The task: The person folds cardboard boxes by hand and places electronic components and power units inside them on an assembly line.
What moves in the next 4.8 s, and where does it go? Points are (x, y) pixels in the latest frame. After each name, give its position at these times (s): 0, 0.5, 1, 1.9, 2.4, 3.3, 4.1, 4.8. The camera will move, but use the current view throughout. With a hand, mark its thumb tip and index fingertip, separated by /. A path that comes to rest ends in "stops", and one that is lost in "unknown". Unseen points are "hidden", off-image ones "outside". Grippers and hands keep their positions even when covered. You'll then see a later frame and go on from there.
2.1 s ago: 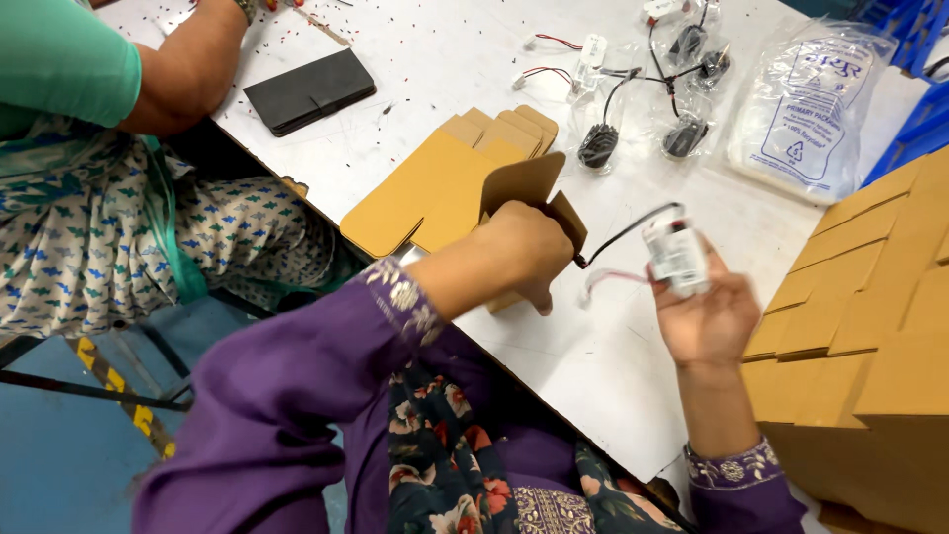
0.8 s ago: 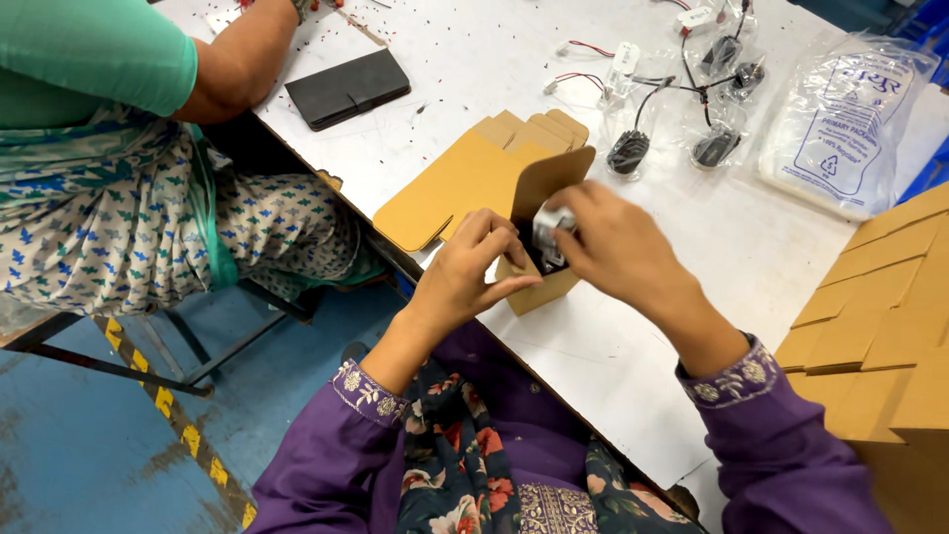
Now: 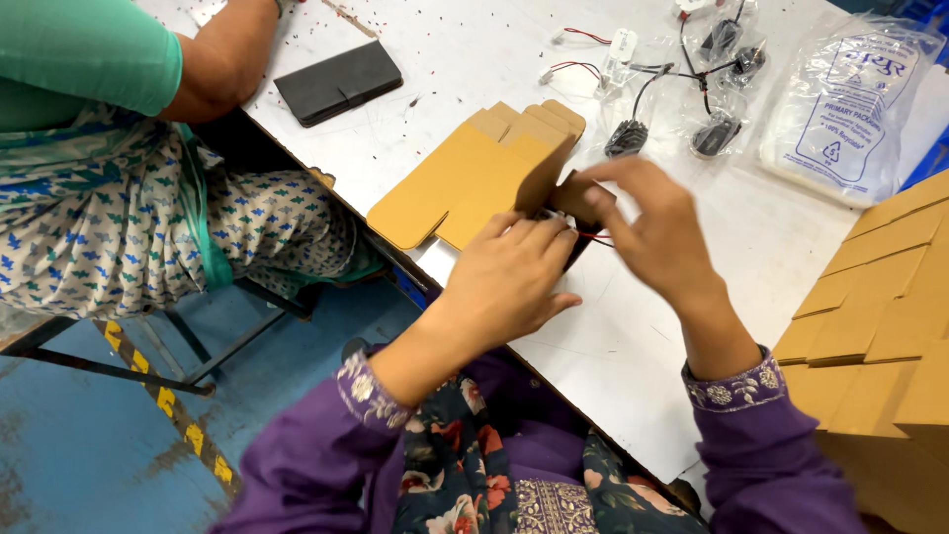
brown cardboard box: (552, 225) (556, 215) (533, 216) (535, 228) (544, 244) (535, 261) stops
light unit with white driver and wires: (575, 243) (593, 242) hidden hidden (540, 254) (528, 261) stops
left hand: (570, 301)/(565, 235) (566, 313)/(550, 271) (602, 241)/(613, 213) (530, 257)/(537, 233) (522, 282)/(518, 271) (463, 282)/(468, 245) (523, 261)/(505, 212) (511, 261)/(480, 211)
right hand: (593, 196)/(586, 184) (642, 231)/(617, 207) (572, 268)/(578, 221) (526, 279)/(543, 200) (526, 288)/(546, 210) (540, 300)/(561, 220) (544, 300)/(558, 216) (540, 267)/(533, 209)

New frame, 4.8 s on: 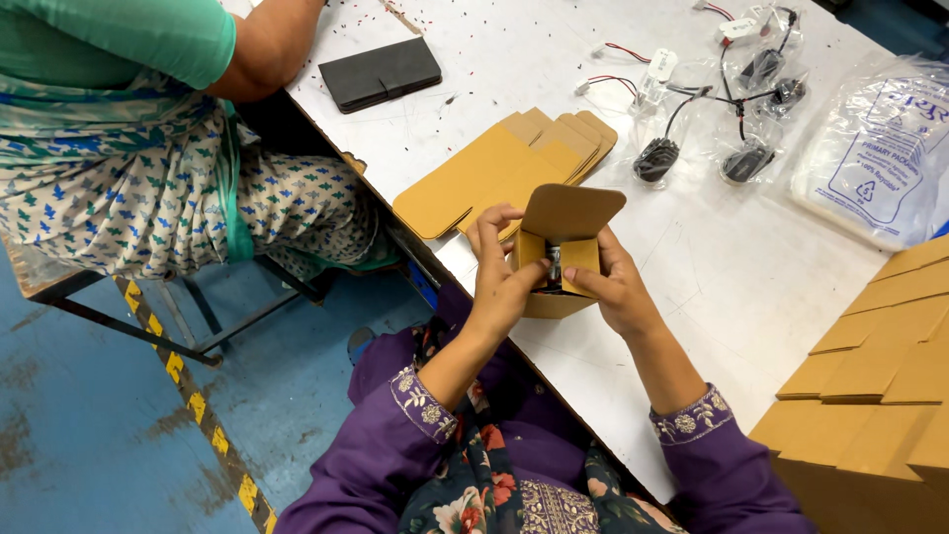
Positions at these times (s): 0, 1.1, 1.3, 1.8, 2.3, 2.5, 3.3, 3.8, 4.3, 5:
left hand: (544, 264)/(520, 211) (538, 261)/(526, 236) (537, 262)/(525, 235) (533, 262)/(510, 228) (531, 258)/(511, 225) (514, 274)/(523, 233) (548, 296)/(547, 265) (549, 301)/(564, 277) (549, 322)/(568, 295) (557, 317)/(556, 299)
right hand: (571, 272)/(570, 215) (578, 273)/(572, 217) (577, 273)/(572, 218) (573, 266)/(601, 220) (586, 303)/(575, 279) (570, 302)/(573, 271) (567, 296)/(570, 268) (574, 309)/(577, 274) (576, 319)/(589, 301) (575, 309)/(588, 294)

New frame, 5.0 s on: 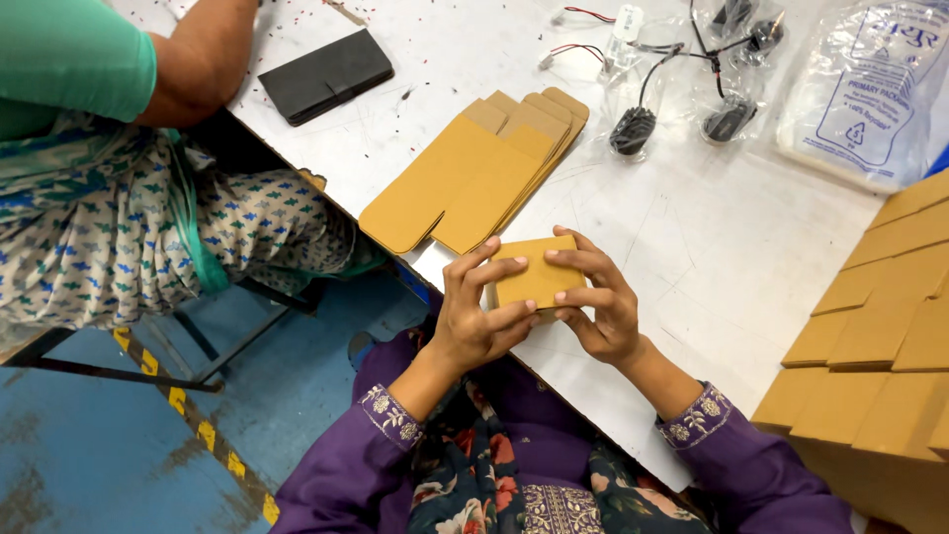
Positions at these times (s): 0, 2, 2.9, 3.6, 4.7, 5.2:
brown folding cardboard box: hidden hidden (482, 168) (483, 183) (574, 243) (571, 244)
stack of flat cardboard boxes: (474, 171) (474, 171) (496, 159) (504, 164) (450, 178) (450, 178)
left hand: (536, 318)/(530, 303) (726, 228)/(757, 131) (457, 184)/(427, 148) (458, 196)/(433, 161) (573, 291)/(510, 225) (566, 281)/(525, 230)
right hand: (551, 312)/(561, 296) (865, 479)/(941, 470) (515, 243)/(524, 211) (512, 253)/(522, 215) (567, 261)/(557, 202) (553, 282)/(551, 205)

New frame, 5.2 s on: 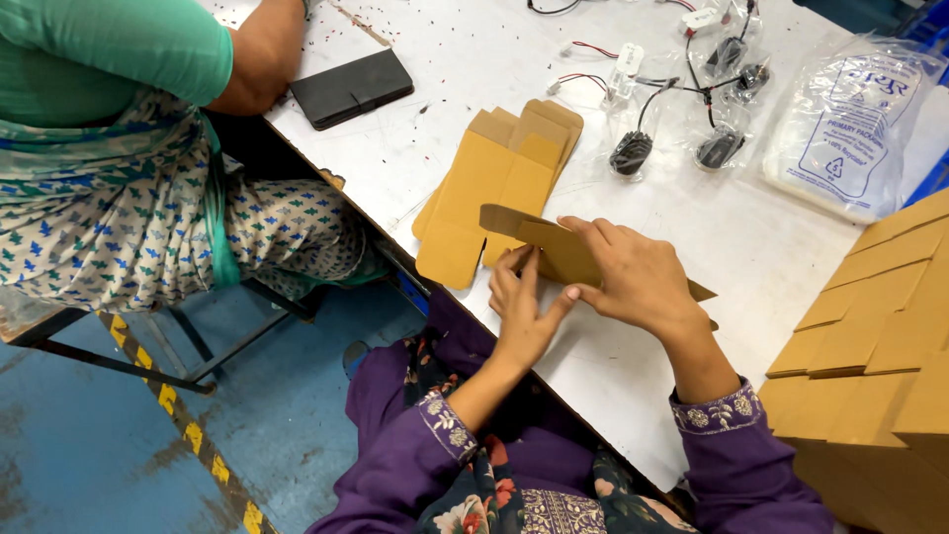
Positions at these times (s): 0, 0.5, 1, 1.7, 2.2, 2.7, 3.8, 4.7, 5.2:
brown folding cardboard box: (581, 258) (575, 289) (570, 294) (563, 302) (562, 302) (563, 303) (558, 306) (609, 263) (610, 261)
left hand: (576, 294)/(536, 246) (523, 296)/(521, 273) (523, 306)/(520, 290) (517, 317)/(510, 294) (517, 319)/(510, 296) (518, 320)/(510, 297) (561, 270)/(539, 235) (602, 305)/(570, 205) (598, 312)/(586, 228)
right hand: (565, 293)/(564, 221) (554, 326)/(542, 271) (551, 324)/(538, 276) (541, 331)/(531, 270) (539, 330)/(534, 282) (541, 331)/(537, 285) (542, 345)/(575, 229) (592, 313)/(654, 230) (590, 318)/(650, 232)

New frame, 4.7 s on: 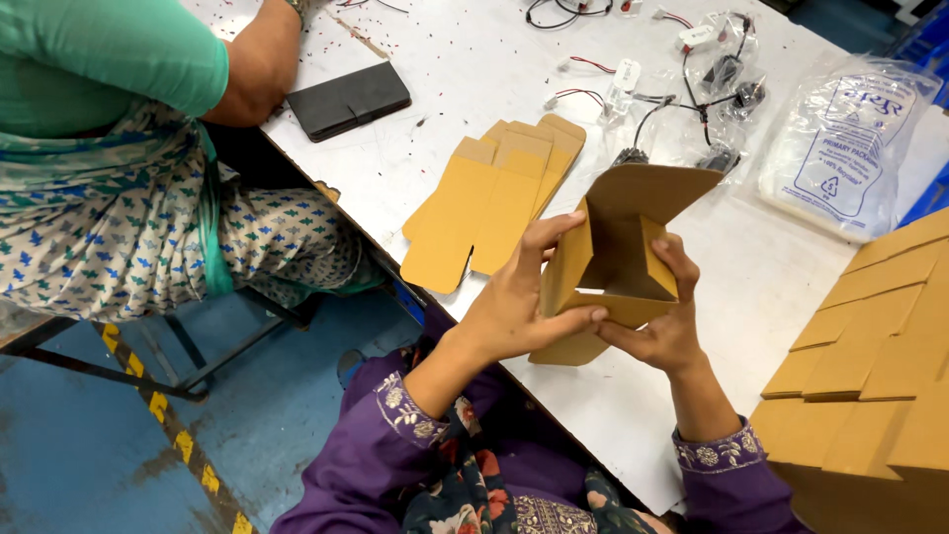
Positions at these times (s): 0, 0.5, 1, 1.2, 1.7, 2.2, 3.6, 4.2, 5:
brown folding cardboard box: (611, 279) (612, 277) (612, 281) (611, 286) (616, 301) (616, 306) (598, 301) (583, 333) (586, 335)
left hand: (603, 321)/(576, 220) (597, 327)/(591, 244) (595, 330)/(580, 275) (593, 334)/(574, 282) (600, 358)/(583, 297) (599, 364)/(572, 307) (589, 353)/(581, 305) (562, 321)/(573, 290) (580, 345)/(572, 277)
right hand: (590, 327)/(658, 248) (588, 332)/(654, 250) (587, 340)/(646, 258) (586, 342)/(639, 269) (597, 355)/(640, 307) (596, 359)/(635, 310) (577, 347)/(674, 236) (570, 355)/(636, 268) (596, 316)/(620, 277)

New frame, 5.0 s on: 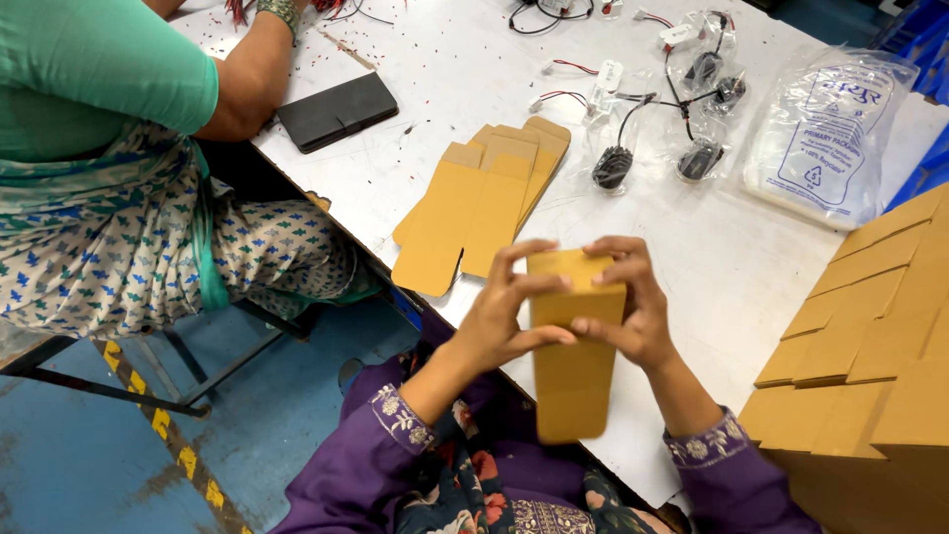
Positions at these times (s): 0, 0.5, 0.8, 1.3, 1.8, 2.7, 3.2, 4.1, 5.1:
brown folding cardboard box: (574, 334) (593, 343) (561, 265) (560, 263) (558, 265) (551, 272) (546, 256) stops
bagged black light with white driver: (611, 165) (611, 165) (611, 165) (607, 170) (726, 160) (564, 279) (558, 258) (556, 253) (552, 263)
left hand: (569, 344)/(556, 277) (539, 347)/(558, 304) (561, 318)/(519, 256) (557, 312)/(517, 251) (558, 316)/(517, 255) (554, 319)/(514, 258) (549, 307)/(500, 251) stops
right hand: (583, 315)/(604, 275) (568, 259)/(544, 270) (618, 180)/(652, 161) (609, 134)/(611, 128) (804, 119)/(780, 127) (558, 348)/(587, 256) (635, 347)/(647, 320) (628, 291)/(639, 262) (613, 312)/(605, 296)

